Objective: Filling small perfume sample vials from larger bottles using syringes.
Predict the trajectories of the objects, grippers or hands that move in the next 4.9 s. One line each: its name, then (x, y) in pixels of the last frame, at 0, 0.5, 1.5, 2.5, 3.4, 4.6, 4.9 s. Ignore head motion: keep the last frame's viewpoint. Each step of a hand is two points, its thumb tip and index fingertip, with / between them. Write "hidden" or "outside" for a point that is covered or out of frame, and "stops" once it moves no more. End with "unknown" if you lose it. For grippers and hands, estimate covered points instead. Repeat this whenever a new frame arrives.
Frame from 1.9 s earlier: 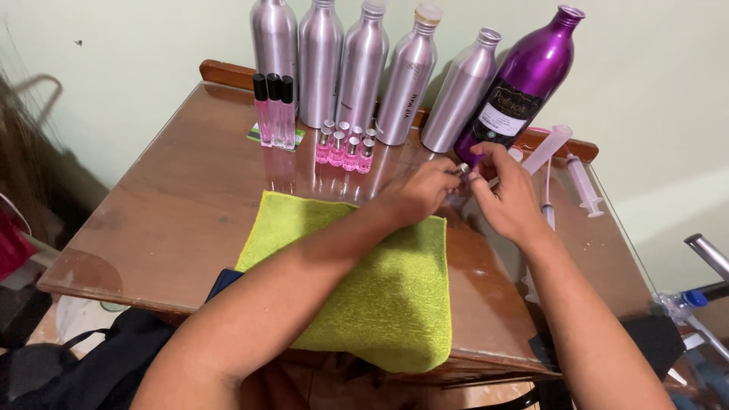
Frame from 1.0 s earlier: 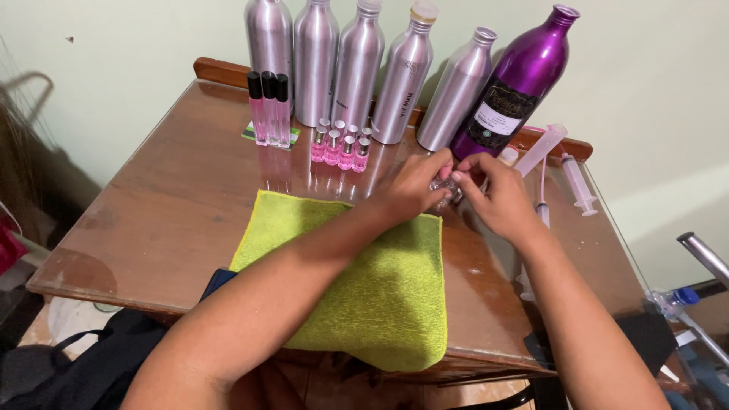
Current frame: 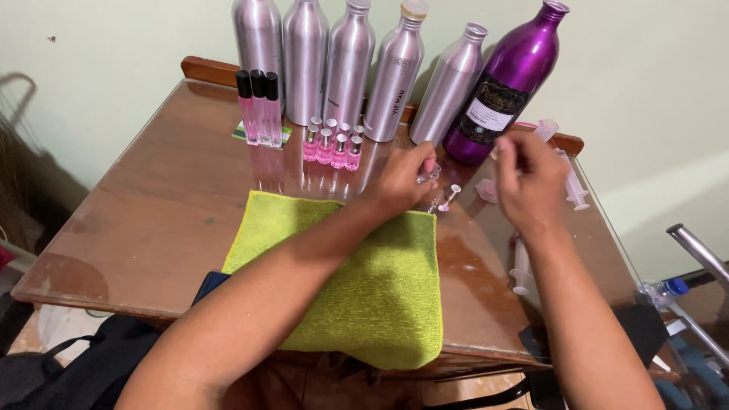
large syringe with pink tube: (574, 184) (574, 184) (648, 104) (673, 81) (621, 80) (640, 84) (695, 82)
right hand: (502, 137)/(497, 139) (590, 177)/(606, 174) (654, 134)/(671, 119) (677, 124)/(707, 104) (622, 119)/(630, 137) (635, 110)/(657, 103) (681, 119)/(712, 112)

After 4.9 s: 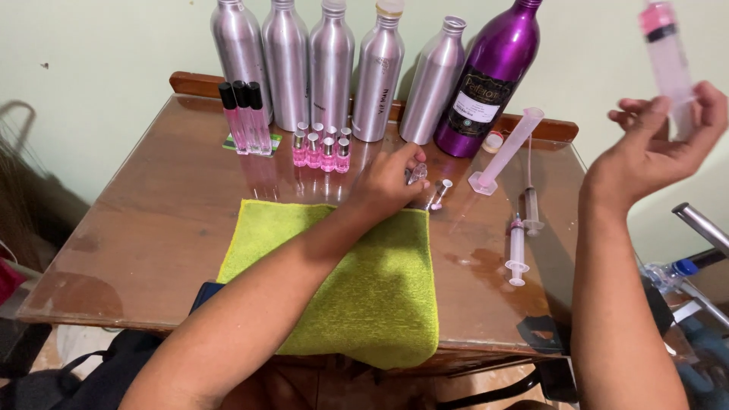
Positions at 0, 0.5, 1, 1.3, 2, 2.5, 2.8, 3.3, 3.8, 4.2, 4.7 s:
large syringe with pink tube: (669, 61) outside outside outside outside (724, 104) (724, 105) outside (667, 120) (578, 135) (550, 154)
right hand: (669, 98)/(699, 89) outside outside outside outside outside outside outside (688, 140)/(687, 141) (597, 146)/(604, 141) (547, 170)/(569, 161)

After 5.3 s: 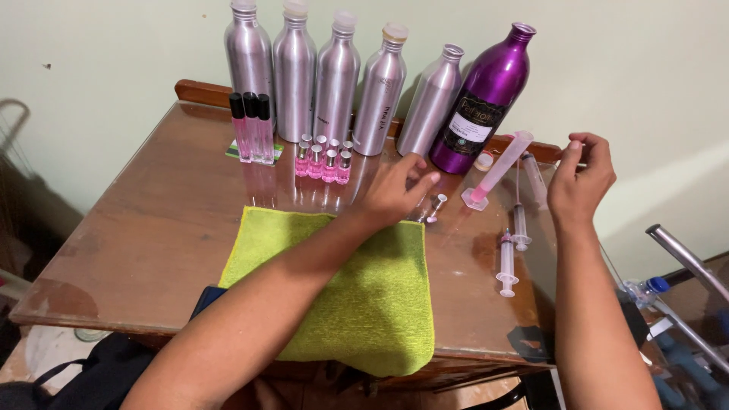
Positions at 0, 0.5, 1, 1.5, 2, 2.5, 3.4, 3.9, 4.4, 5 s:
small syringe with thin pale tube: (519, 224) (519, 224) (519, 224) (519, 224) (519, 224) (553, 186) outside outside outside (492, 4)
left hand: (436, 175)/(427, 170) (427, 205)/(425, 179) (424, 204)/(425, 181) (423, 205)/(423, 182) (422, 203)/(421, 181) (421, 202)/(422, 183) (416, 198)/(427, 187) (422, 194)/(431, 185) stops
right hand: (580, 146)/(571, 140) (550, 152)/(549, 144) (521, 180)/(516, 168) (520, 194)/(520, 183) (523, 199)/(525, 198) (553, 185)/(557, 187) outside outside outside outside

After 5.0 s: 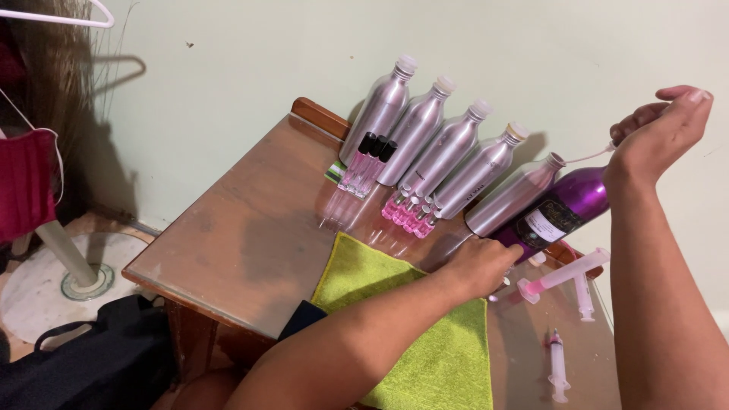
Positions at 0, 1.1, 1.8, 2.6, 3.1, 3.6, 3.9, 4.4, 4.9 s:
small syringe with thin pale tube: (627, 139) outside (708, 232) (637, 233) (706, 215) (723, 332) (620, 360) (583, 349) hidden
left hand: (496, 268)/(509, 264) (494, 269)/(505, 263) (488, 274)/(505, 267) (485, 271)/(506, 266) (488, 272)/(506, 266) (490, 275)/(505, 267) (495, 281)/(506, 268) (499, 280)/(515, 262) (510, 273)/(515, 264)
right hand: (697, 100)/(663, 101) outside outside (676, 206)/(642, 222) (723, 208)/(719, 205) outside (618, 356)/(612, 348) (594, 303)/(613, 285) (579, 270)/(591, 259)

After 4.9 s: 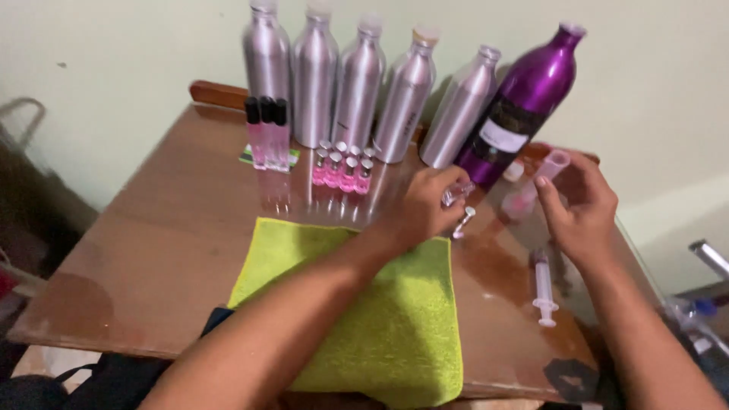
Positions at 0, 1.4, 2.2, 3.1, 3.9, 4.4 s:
translucent plastic graduated cylinder: (536, 183) (509, 185) stops
right hand: (541, 178)/(553, 160) (495, 189)/(486, 173) stops

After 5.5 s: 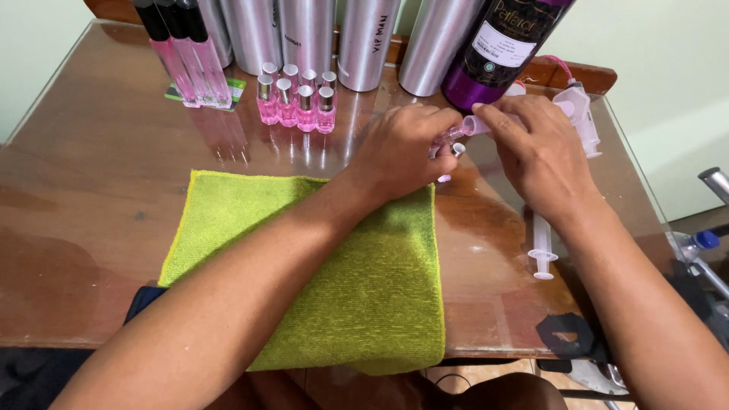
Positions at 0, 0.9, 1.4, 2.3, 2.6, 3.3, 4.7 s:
translucent plastic graduated cylinder: (516, 116) (517, 116) (518, 115) (528, 106) (547, 104) stops
left hand: (438, 147)/(453, 130) (446, 155)/(449, 136) (447, 153)/(449, 136) (455, 147)/(457, 128) (450, 142)/(450, 125) (444, 157)/(442, 129) (447, 153)/(447, 124)
right hand: (495, 126)/(480, 106) (498, 123)/(480, 107) (500, 123)/(481, 108) (521, 106)/(540, 76) (556, 87)/(590, 59) (464, 167)/(470, 163) (530, 234)/(556, 226)

